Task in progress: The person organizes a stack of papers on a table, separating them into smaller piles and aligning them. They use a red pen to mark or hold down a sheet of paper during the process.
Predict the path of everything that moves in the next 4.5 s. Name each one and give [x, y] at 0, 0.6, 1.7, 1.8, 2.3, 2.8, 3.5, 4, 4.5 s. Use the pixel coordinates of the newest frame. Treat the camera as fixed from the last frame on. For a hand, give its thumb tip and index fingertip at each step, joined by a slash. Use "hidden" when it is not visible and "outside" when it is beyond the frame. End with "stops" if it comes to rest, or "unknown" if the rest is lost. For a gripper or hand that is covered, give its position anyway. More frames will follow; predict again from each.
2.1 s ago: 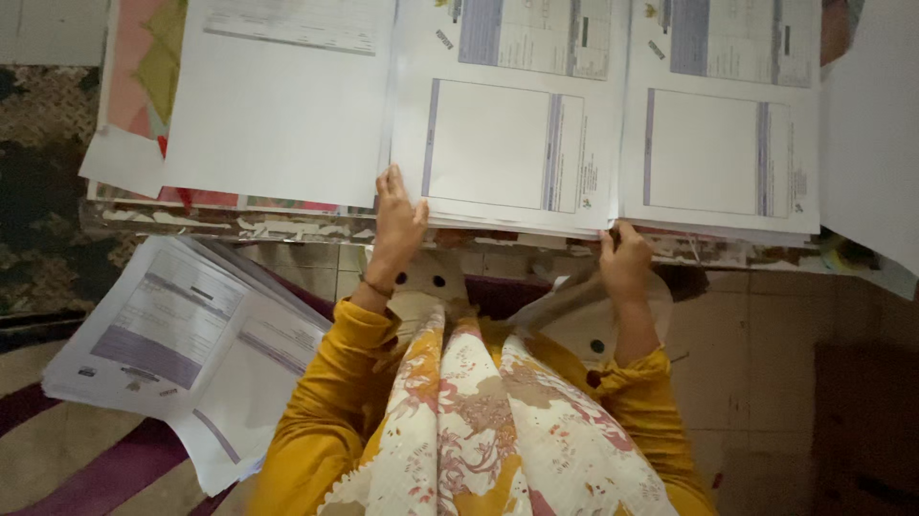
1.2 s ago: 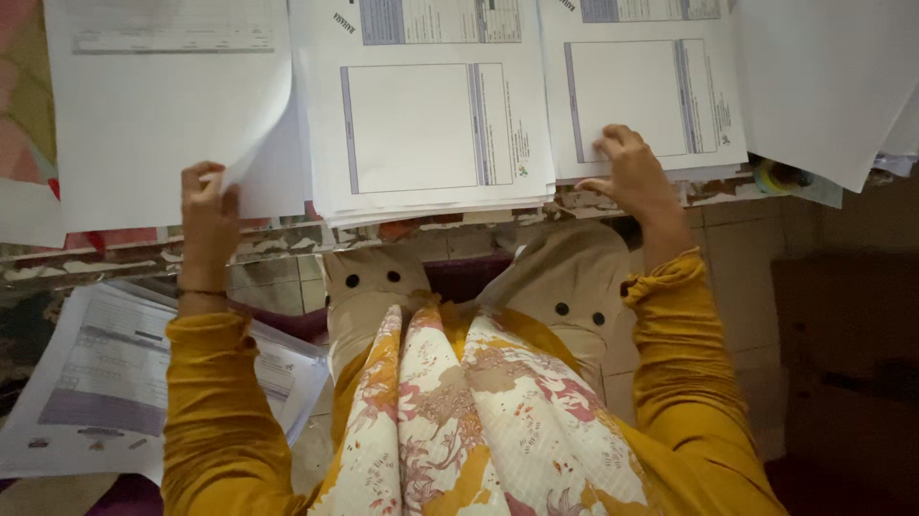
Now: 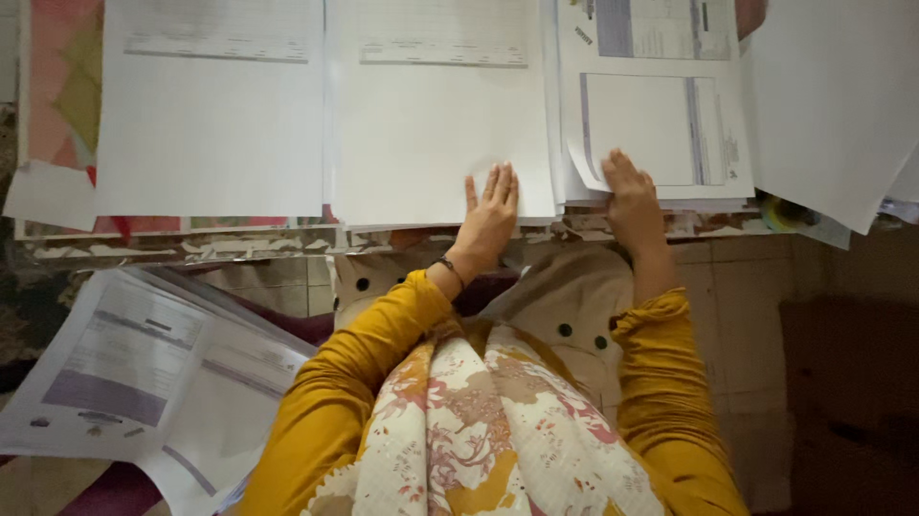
purple-banded form sheet: [649, 66] [595, 63] [445, 65] [454, 65] [463, 71] [463, 71] hidden hidden hidden
white sheet with printed table: [213, 83] [213, 83] [213, 71] [217, 64] [231, 70] [408, 86] [454, 90] [446, 83] [383, 92]
purple-banded form sheet: hidden [662, 62] [662, 62] [662, 62] [662, 62] [687, 68] [690, 76] [659, 71] [498, 60]
left hand: [513, 217]/[521, 175] [412, 237]/[381, 176] [282, 203]/[274, 189] [279, 210]/[264, 161] [295, 142]/[315, 85] [465, 201]/[481, 158] [512, 251]/[512, 209] [480, 240]/[473, 199] [433, 200]/[427, 181]
right hand: [614, 199]/[602, 168] [537, 153]/[508, 128] [375, 221]/[377, 178] [385, 212]/[387, 177] [595, 216]/[611, 178] [598, 206]/[604, 188] [613, 186]/[611, 183] [628, 177]/[613, 156] [492, 143]/[468, 137]

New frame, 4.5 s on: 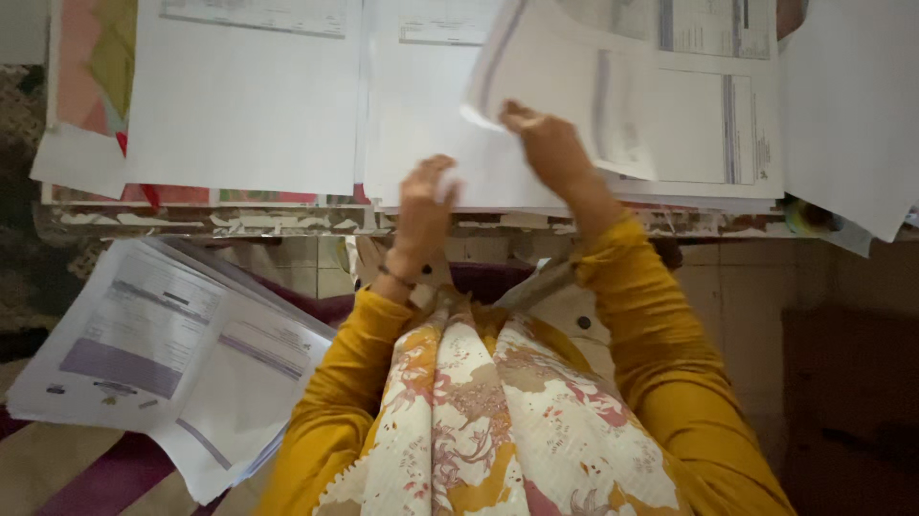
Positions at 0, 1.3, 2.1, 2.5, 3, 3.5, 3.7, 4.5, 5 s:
purple-banded form sheet: [567, 50] [477, 85] [477, 80] [480, 70] [486, 71] [483, 81] [479, 82] [486, 74] [486, 74]
left hand: [465, 190]/[461, 170] [416, 161]/[404, 112] [417, 162]/[396, 109] [419, 159]/[402, 112] [415, 165]/[407, 115] [413, 187]/[367, 144] [413, 199]/[372, 152] [320, 209]/[303, 176] [280, 154]/[284, 147]
right hand: [527, 135]/[502, 128] [436, 198]/[415, 176] [432, 192]/[418, 164] [511, 210]/[537, 172] [539, 222]/[560, 193] [548, 243]/[562, 216] [544, 231]/[557, 219] [627, 218]/[642, 191] [622, 208]/[640, 186]

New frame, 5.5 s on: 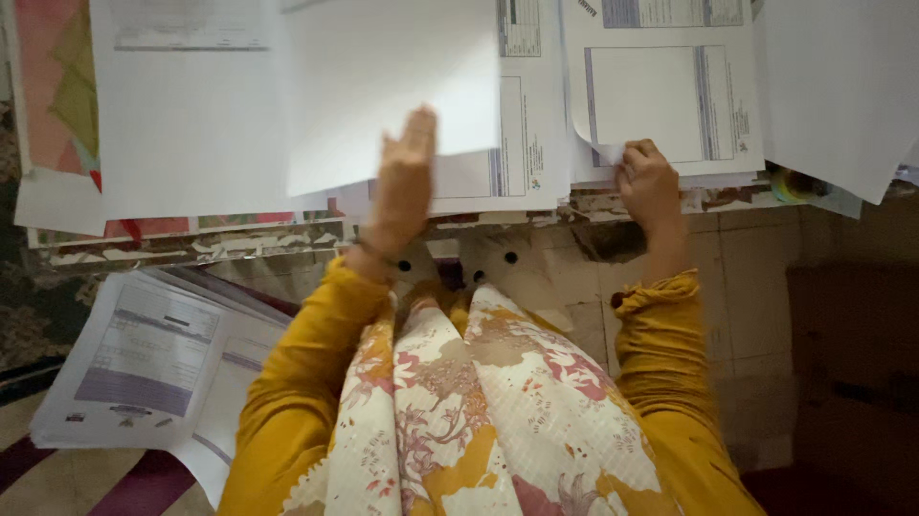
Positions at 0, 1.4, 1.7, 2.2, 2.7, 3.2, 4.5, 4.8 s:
purple-banded form sheet: [661, 40] [451, 50] [455, 49] [455, 49] hidden hidden hidden hidden
white sheet with printed table: [194, 79] [203, 69] [212, 69] [389, 60] [443, 63] [412, 195] hidden hidden
purple-banded form sheet: hidden [664, 36] [664, 36] [669, 44] [647, 47] [453, 41] [552, 56] hidden
white sheet with printed table: hidden hidden hidden [211, 76] [211, 76] [204, 68] [425, 56] [443, 73]
left hand: [414, 156]/[436, 116] [310, 214]/[290, 192] [266, 185]/[275, 155] [442, 169]/[472, 122] [521, 199]/[531, 157] [318, 231]/[293, 186] [470, 183]/[499, 146] [505, 198]/[524, 164]
right hand: [614, 171]/[621, 171] [393, 180]/[377, 160] [475, 175]/[483, 140] [598, 188]/[600, 159] [595, 143]/[573, 121] [399, 168]/[378, 155] [605, 176]/[596, 159] [619, 158]/[603, 129]

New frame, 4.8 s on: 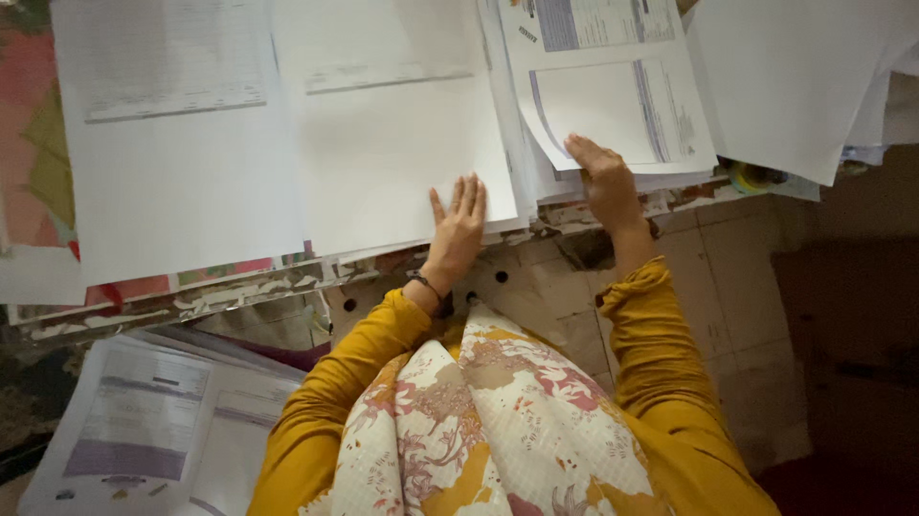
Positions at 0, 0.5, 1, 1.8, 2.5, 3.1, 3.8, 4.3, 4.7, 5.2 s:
white sheet with printed table: [398, 107] [322, 217] [322, 217] [322, 217] hidden hidden hidden hidden hidden hidden
purple-banded form sheet: [606, 57] [463, 68] [415, 87] [419, 80] [408, 93] [409, 94] [404, 93] [395, 99] [405, 90] [405, 90]
left hand: [475, 217]/[489, 183] [423, 251]/[440, 235] [307, 265]/[271, 217] [296, 249]/[274, 217] [284, 240]/[274, 216] [353, 234]/[313, 207] [354, 246]/[309, 219] [347, 256]/[312, 229] [278, 263]/[249, 224] [255, 231]/[242, 223]
right hand: [578, 168]/[558, 142] [403, 188]/[377, 174] [366, 208]/[357, 206] [359, 194]/[347, 190] [357, 211]/[337, 202] [422, 234]/[419, 206] [512, 222]/[533, 204] [505, 217]/[510, 214] [564, 198]/[581, 161] [565, 199]/[574, 169]

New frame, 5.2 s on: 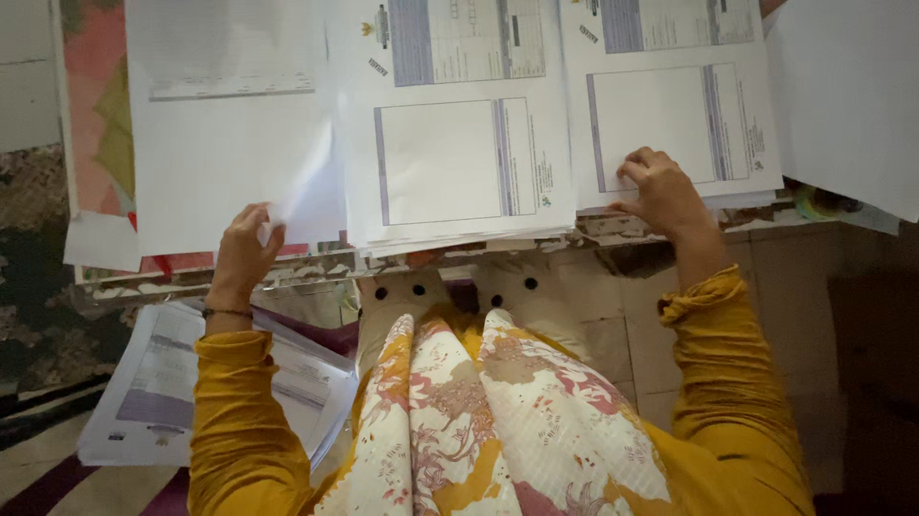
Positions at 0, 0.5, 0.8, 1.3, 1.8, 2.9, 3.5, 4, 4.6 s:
white sheet with printed table: [233, 115] [195, 105] [363, 90] [451, 100] [398, 105] hidden hidden hidden hidden
purple-banded form sheet: [668, 60] [671, 63] [666, 61] [667, 61] [564, 69] [454, 91] hidden hidden hidden
white sheet with printed table: hidden [225, 118] [225, 118] [225, 118] [225, 118] [235, 122] [440, 99] [425, 109] hidden
purple-banded form sheet: hidden hidden hidden hidden [705, 63] [670, 67] [666, 66] [583, 70] [456, 86]
left hand: [295, 225]/[283, 216] [228, 182]/[240, 173] [400, 203]/[430, 158] [509, 230]/[531, 193] [404, 205]/[396, 195] [285, 223]/[287, 179] [500, 218]/[519, 177] [432, 206]/[426, 191] [336, 244]/[320, 219]
right hand: [607, 215]/[620, 185] [624, 191]/[624, 176] [615, 187]/[609, 187] [628, 198]/[614, 174] [487, 168]/[463, 162] [602, 223]/[614, 182] [618, 205]/[608, 182] [526, 168]/[504, 158] [395, 248]/[388, 202]

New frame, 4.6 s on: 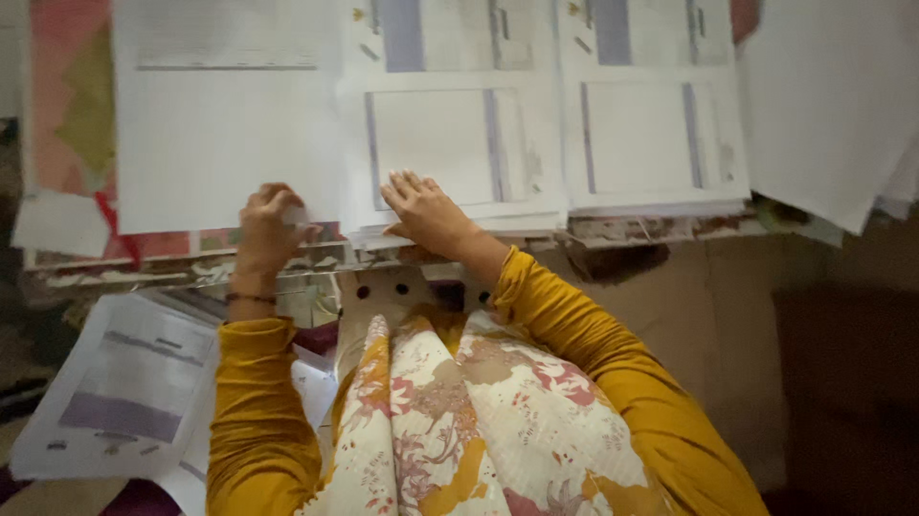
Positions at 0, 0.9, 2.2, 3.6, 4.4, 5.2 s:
white sheet with printed table: [227, 89] [221, 107] [229, 101] [449, 100] hidden hidden
purple-banded form sheet: [649, 75] [649, 75] [657, 96] [662, 79] [467, 97] [412, 129]
left hand: [322, 235]/[308, 208] [312, 228]/[306, 211] [296, 208]/[283, 197] [508, 221]/[521, 185] [325, 181]/[346, 174] [326, 216]/[313, 187]
right hand: [385, 240]/[379, 193] [592, 217]/[599, 194] [588, 218]/[599, 194] [620, 178]/[613, 156] [375, 211]/[364, 200] [510, 249]/[518, 214]

